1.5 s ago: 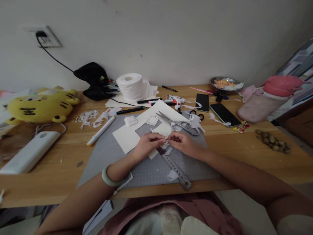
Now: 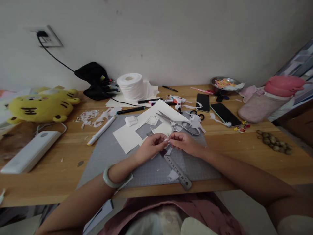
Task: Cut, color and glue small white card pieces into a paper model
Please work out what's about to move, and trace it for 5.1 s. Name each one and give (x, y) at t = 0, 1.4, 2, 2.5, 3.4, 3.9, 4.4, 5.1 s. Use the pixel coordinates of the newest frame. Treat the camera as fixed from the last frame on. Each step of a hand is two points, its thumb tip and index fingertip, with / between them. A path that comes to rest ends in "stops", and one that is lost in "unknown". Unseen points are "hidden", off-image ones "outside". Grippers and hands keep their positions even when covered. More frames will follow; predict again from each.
left hand: (171, 143)/(167, 144) (168, 146)/(170, 146) (169, 143)/(167, 145) (167, 146)/(168, 148) (167, 147)/(168, 150) (168, 148)/(170, 150) (171, 145)/(168, 146) (165, 142)/(166, 145)

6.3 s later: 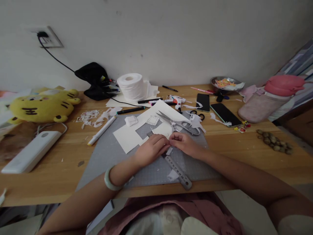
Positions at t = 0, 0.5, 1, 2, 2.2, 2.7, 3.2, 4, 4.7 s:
right hand: (167, 142)/(170, 144) (167, 144)/(169, 145) (167, 142)/(169, 144) (169, 145)/(169, 146) (169, 146)/(169, 146) (168, 147)/(169, 146) (169, 150)/(169, 150) (170, 147)/(171, 148) (170, 147)/(171, 147)

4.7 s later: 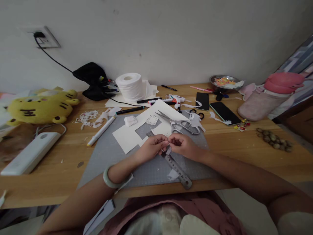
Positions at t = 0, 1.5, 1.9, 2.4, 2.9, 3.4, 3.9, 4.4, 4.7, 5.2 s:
left hand: (171, 142)/(167, 146) (171, 143)/(167, 146) (172, 143)/(167, 148) (171, 141)/(167, 146) (171, 141)/(167, 145) (172, 142)/(168, 144) (169, 140)/(165, 139) (169, 139)/(165, 139) (170, 141)/(167, 141) (172, 143)/(167, 143)

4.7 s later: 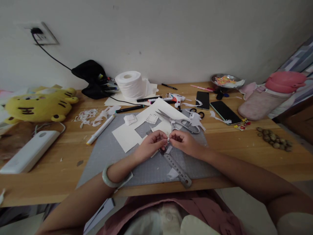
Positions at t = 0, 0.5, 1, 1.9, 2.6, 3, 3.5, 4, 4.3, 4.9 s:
left hand: (170, 140)/(167, 140) (172, 142)/(167, 142) (171, 142)/(168, 145) (171, 146)/(168, 147) (170, 144)/(168, 145) (171, 144)/(168, 145) (171, 145)/(167, 147) (169, 144)/(167, 142) stops

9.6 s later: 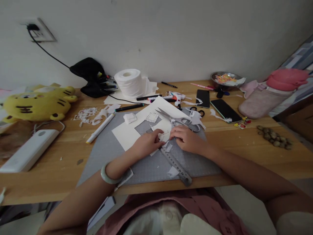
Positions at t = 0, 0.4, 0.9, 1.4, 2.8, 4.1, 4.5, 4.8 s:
crumpled bunch of white paper scraps: (196, 118) (196, 118) (196, 118) (196, 118) (179, 117) (201, 114) stops
long ragged white paper strip: (220, 117) (220, 117) (220, 117) (220, 117) (220, 117) (213, 113) (194, 122) (177, 133)
left hand: (163, 143)/(163, 134) (157, 136)/(159, 131) (155, 137)/(152, 136) (154, 133)/(152, 130) (161, 130)/(163, 125) unknown
right hand: (178, 138)/(169, 142) (171, 141)/(171, 143) (169, 141)/(167, 142) (164, 154)/(157, 141) (186, 118)/(182, 117) (214, 114)/(213, 116) (193, 124)/(191, 126) (178, 141)/(180, 142)

